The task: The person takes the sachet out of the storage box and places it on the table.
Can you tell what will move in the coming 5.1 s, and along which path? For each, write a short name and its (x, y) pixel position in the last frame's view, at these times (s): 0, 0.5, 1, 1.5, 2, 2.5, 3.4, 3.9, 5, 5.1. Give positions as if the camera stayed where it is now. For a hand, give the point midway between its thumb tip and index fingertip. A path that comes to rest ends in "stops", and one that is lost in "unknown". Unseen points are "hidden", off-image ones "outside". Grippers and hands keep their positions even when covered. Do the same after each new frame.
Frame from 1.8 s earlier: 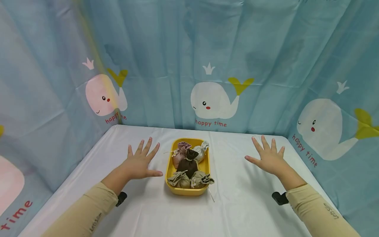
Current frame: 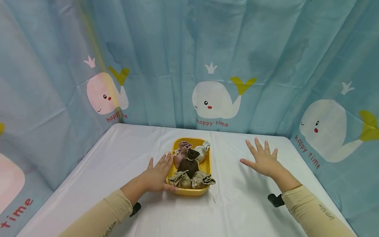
beige drawstring sachet: (201, 181) (201, 181) (201, 181) (201, 181) (201, 181) (201, 181) (200, 180) (201, 179) (219, 157) (221, 155)
right hand: (241, 151) (240, 147) (236, 144) (222, 151) (208, 172) (204, 180) (204, 178) (204, 172) (223, 148) (226, 146)

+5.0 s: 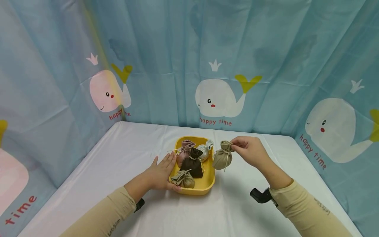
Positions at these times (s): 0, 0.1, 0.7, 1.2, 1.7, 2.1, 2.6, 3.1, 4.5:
beige drawstring sachet: (223, 157) (225, 155) (235, 152) (235, 156) stops
right hand: (227, 148) (229, 146) (239, 145) (239, 148) (237, 148) (237, 147) (234, 143) (217, 144) (179, 177)

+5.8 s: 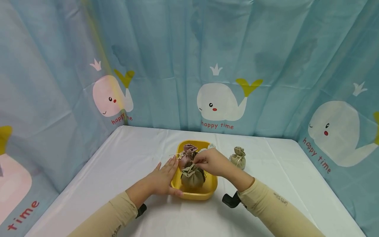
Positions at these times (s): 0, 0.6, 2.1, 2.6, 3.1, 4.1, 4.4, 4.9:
beige drawstring sachet: (193, 177) (200, 163) (252, 145) (262, 150) (257, 157) (255, 162) stops
right hand: (190, 167) (201, 153) (261, 132) (271, 139) (265, 147) (257, 153) (258, 152) (258, 145)

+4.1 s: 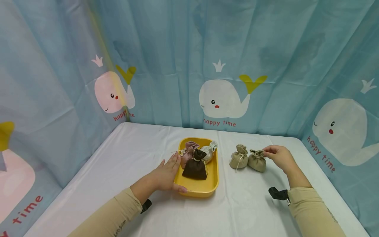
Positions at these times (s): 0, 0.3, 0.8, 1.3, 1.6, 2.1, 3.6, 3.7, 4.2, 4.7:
right hand: (260, 152) (261, 151) (260, 143) (243, 138) (229, 138) (210, 140) (196, 155) (196, 157) (198, 158) (201, 155)

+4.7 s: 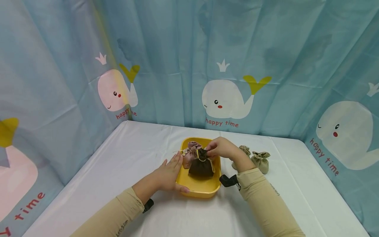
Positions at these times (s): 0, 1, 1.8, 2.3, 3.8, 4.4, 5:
dark brown drawstring sachet: (201, 165) (219, 155) (238, 161) (240, 169) (236, 171) stops
right hand: (203, 155) (224, 145) (244, 151) (246, 159) (244, 151) (222, 144) (204, 141)

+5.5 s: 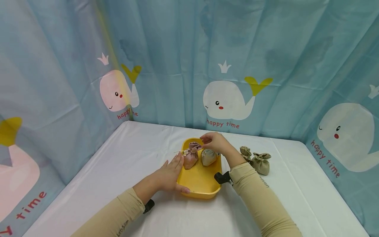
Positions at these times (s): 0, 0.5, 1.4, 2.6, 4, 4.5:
pink drawstring sachet: (191, 157) (191, 157) (195, 160) (207, 152) (253, 152) (265, 162)
right hand: (197, 144) (193, 150) (196, 149) (210, 141) (264, 142) (277, 151)

